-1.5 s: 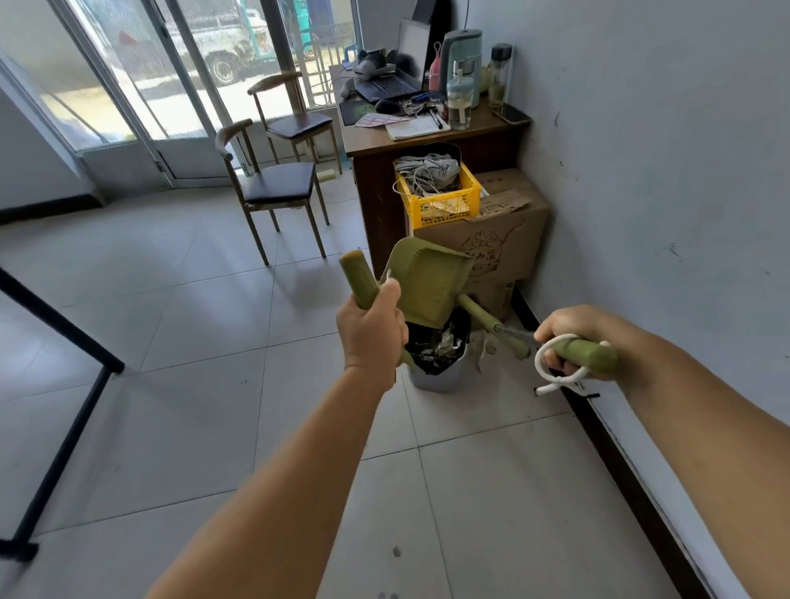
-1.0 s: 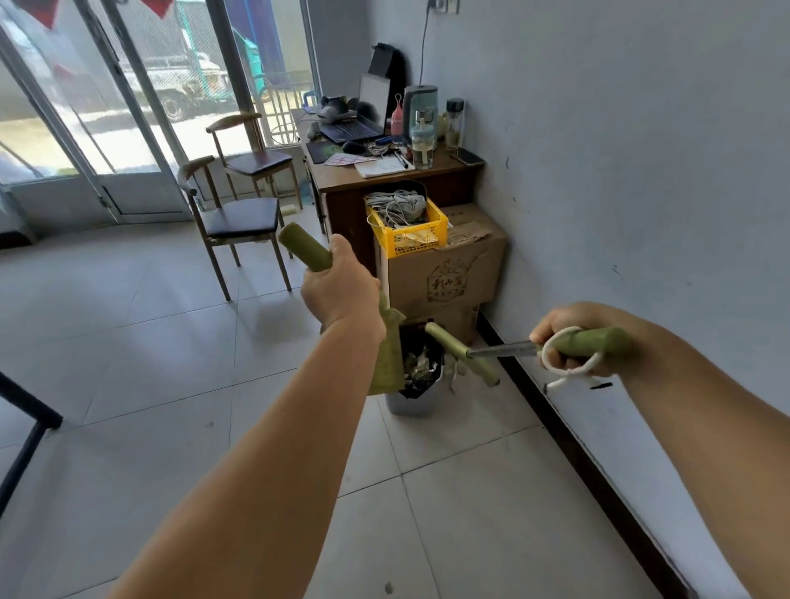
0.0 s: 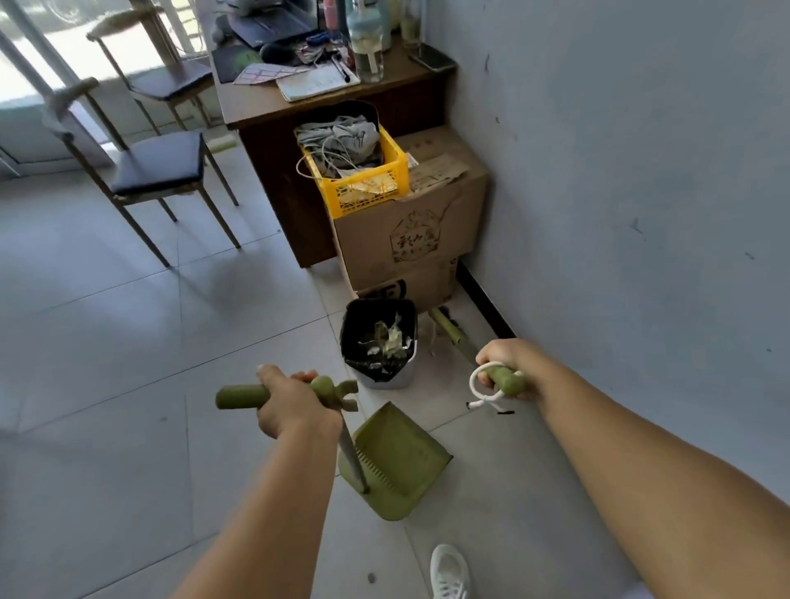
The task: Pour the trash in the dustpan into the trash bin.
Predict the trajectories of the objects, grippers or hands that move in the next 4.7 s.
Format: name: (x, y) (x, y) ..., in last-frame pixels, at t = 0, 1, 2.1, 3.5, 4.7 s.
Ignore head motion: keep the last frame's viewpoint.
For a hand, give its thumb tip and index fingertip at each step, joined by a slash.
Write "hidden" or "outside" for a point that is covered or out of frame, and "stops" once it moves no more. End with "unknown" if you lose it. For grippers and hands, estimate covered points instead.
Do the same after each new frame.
green long-handled dustpan: (377, 455) (377, 425) outside (329, 553) outside
green broom with white cord loop: (474, 356) (456, 415) outside (439, 548) outside
white strip of trash: (433, 335) (439, 415) (328, 452) hidden (277, 372)
left hand: (269, 365)/(289, 376) (306, 370)/(333, 387) (62, 494)/(96, 508) (238, 463)/(267, 475) outside
right hand: (489, 369)/(487, 371) (469, 438)/(474, 446) outside (472, 545)/(480, 559) (446, 582)/outside

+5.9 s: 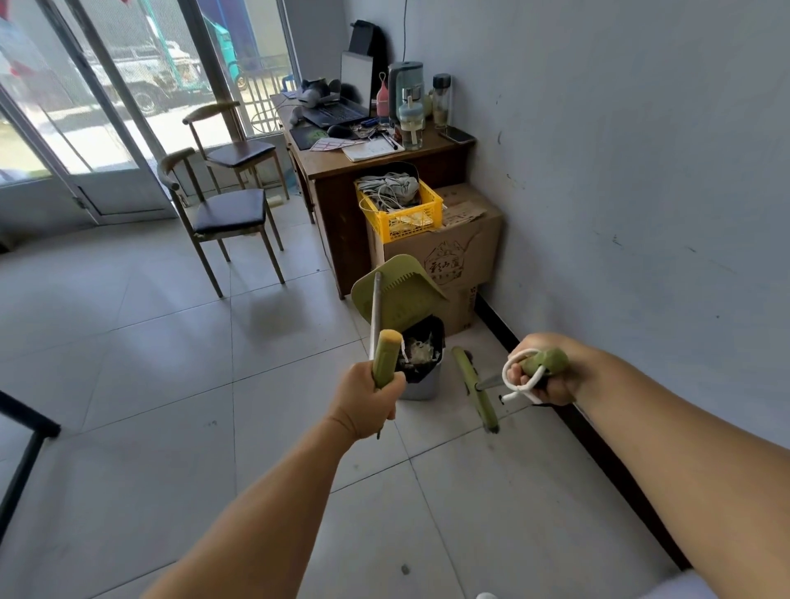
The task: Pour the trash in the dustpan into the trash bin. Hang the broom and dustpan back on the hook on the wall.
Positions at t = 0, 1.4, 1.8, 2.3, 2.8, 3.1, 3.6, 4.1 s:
green long-handled dustpan: (390, 303) (520, 288) (602, 275) (659, 225) (666, 228) (674, 233) (678, 234) (704, 165)
green broom with white cord loop: (496, 380) (644, 211) (735, 150) outside outside outside outside outside
left hand: (398, 376)/(394, 397) (608, 100)/(596, 127) (713, 125)/(691, 153) outside outside/(774, 154) outside outside outside
right hand: (520, 368)/(514, 370) (709, 26)/(675, 87) outside/(774, 37) outside outside outside outside outside

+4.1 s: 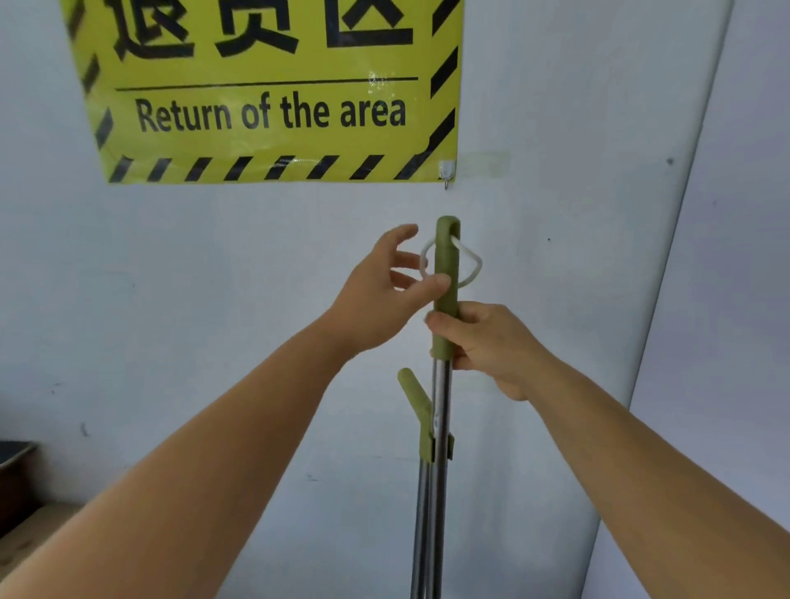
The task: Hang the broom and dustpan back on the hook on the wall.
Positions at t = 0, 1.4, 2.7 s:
green long-handled dustpan: (422, 494) (402, 369) hidden
green broom with white cord loop: (442, 408) (433, 341) (447, 290)
left hand: (445, 279)/(421, 228) (444, 158)/(446, 156) (437, 186)/(435, 192)
right hand: (424, 312)/(423, 326) (444, 217)/(437, 222) (451, 199)/(452, 212)

